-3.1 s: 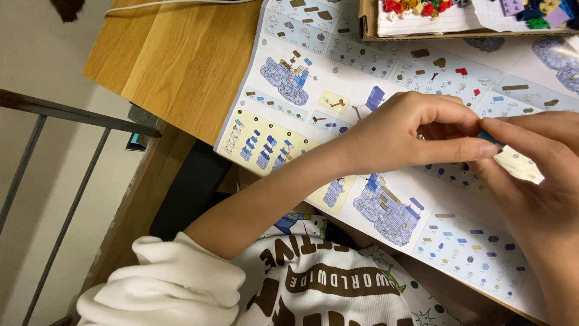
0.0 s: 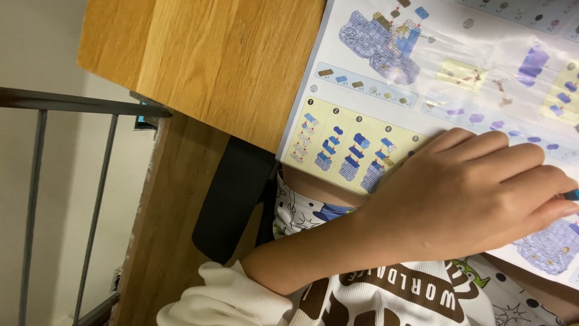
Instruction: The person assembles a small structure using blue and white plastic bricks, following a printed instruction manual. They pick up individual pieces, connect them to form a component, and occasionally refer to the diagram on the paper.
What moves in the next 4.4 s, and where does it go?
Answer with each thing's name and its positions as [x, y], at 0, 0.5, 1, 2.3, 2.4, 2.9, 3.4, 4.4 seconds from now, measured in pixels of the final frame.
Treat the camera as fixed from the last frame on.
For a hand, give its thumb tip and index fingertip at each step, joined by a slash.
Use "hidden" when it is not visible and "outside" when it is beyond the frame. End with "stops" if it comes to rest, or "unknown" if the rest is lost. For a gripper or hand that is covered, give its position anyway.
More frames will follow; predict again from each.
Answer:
small blue and white brick assembly: [572, 195] outside outside outside outside outside outside outside
left hand: [573, 201]/[550, 187] outside/[569, 189] outside outside outside outside outside outside

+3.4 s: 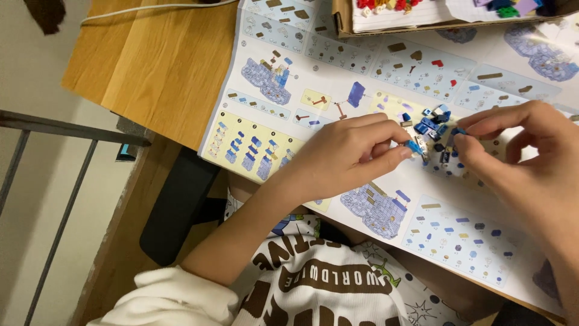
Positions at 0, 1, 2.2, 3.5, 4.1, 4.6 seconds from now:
light blue brick: [459, 131] [428, 145] [421, 146] [424, 147] stops
left hand: [403, 154]/[404, 152] [412, 148]/[417, 139] [409, 153]/[410, 141] [413, 152]/[419, 136] [410, 155]/[419, 136] [415, 156]/[418, 136]
right hand: [458, 137]/[471, 131] [434, 161]/[437, 137] [427, 158]/[429, 139] [435, 153]/[432, 139] stops

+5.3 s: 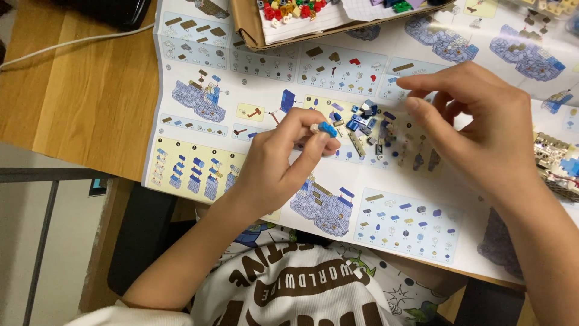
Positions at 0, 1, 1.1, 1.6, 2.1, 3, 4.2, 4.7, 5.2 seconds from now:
small blue and white brick assembly: [325, 129] [315, 127] [309, 127] [304, 126] [318, 131] [312, 134] [329, 140] stops
tiny dark blue brick: [337, 117] hidden hidden [330, 113] [341, 111] [344, 112] [327, 141] stops
left hand: [322, 140]/[325, 128] [317, 139]/[308, 135] [312, 137]/[302, 136] [306, 137]/[301, 134] [314, 139]/[325, 138] [310, 142]/[317, 139] [327, 153]/[330, 138] stops
right hand: [410, 99]/[401, 85] [332, 118]/[344, 104] [333, 116]/[346, 102] [346, 108]/[358, 108] [360, 108]/[355, 92] [356, 113]/[362, 97] [344, 140]/[343, 130] [342, 136]/[345, 130] [342, 142]/[341, 132]

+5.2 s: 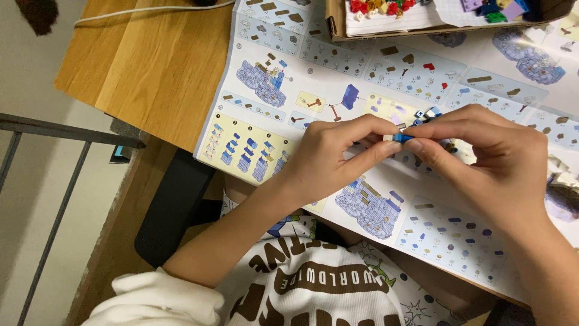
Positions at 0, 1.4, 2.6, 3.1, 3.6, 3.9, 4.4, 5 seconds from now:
small blue and white brick assembly: [394, 138] [397, 143] [369, 109] [379, 110] [382, 112] [396, 143] [400, 157] [405, 150]
tiny dark blue brick: [407, 139] [407, 143] [366, 102] [378, 102] [379, 104] [393, 135] [400, 152] [402, 143]
left hand: [393, 150]/[397, 136] [394, 155]/[396, 138] [369, 115]/[365, 113] [375, 119]/[376, 111] [381, 121]/[386, 111] [395, 151]/[393, 150] [399, 164]/[398, 169] [404, 160]/[406, 157]
right hand: [410, 144]/[412, 133] [410, 151]/[414, 137] [448, 138]/[446, 126] [440, 136]/[442, 122] [443, 136]/[451, 123] [391, 150]/[408, 140] [394, 161]/[415, 162] [398, 157]/[418, 146]

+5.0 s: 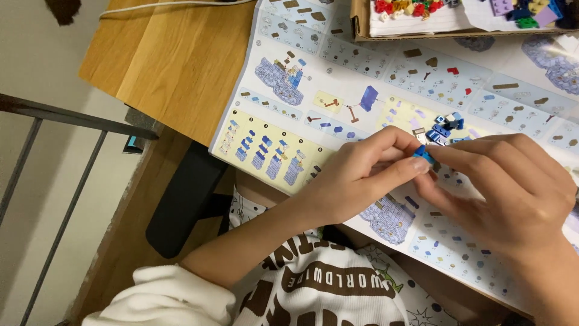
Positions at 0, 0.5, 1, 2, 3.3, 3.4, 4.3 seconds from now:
small blue and white brick assembly: [422, 156] [419, 158] [417, 159] [438, 142] [432, 140] [431, 142] [411, 126]
tiny dark blue brick: [421, 149] [417, 148] [414, 148] [437, 133] [429, 130] [429, 131] [410, 116]
left hand: [422, 165]/[423, 163] [411, 172]/[421, 184] [409, 170]/[429, 170] [431, 153]/[424, 172] [423, 153]/[407, 176] [421, 154]/[410, 175] [409, 135]/[404, 148]
right hand: [415, 162]/[436, 151] [409, 163]/[430, 149] [404, 173]/[424, 150] [429, 145]/[454, 135] [424, 150]/[446, 129] [425, 150]/[445, 129] [532, 131]/[513, 121]

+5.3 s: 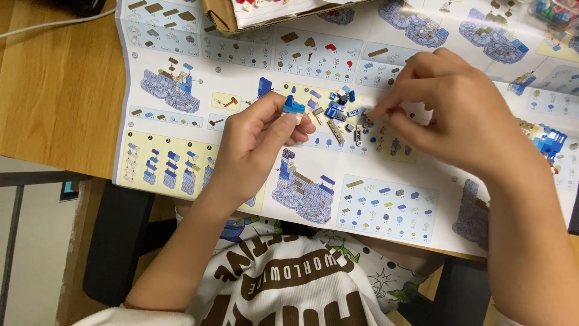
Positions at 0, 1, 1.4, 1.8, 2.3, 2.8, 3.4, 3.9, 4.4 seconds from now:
small blue and white brick assembly: [293, 110] [327, 138] [329, 140] [329, 140] [329, 137] [326, 139] [329, 138] stops
tiny dark blue brick: [289, 100] [328, 132] [329, 134] [330, 135] hidden hidden hidden hidden hidden
tiny translucent blue brick: hidden hidden [355, 111] [350, 110] [372, 92] [355, 114] [339, 133] [342, 129] [346, 132]
left hand: [292, 118]/[302, 126] [325, 145]/[319, 145] [323, 148]/[323, 141] [324, 149]/[324, 142] [323, 146]/[323, 138] [319, 146]/[324, 135] [315, 152]/[319, 142] stops
right hand: [392, 114]/[375, 118] [386, 112]/[373, 112] [372, 111]/[363, 105] [358, 114]/[361, 108] [378, 91]/[374, 101] [362, 110]/[357, 124] [346, 126]/[342, 138] [346, 134]/[342, 129] [347, 144]/[347, 133]

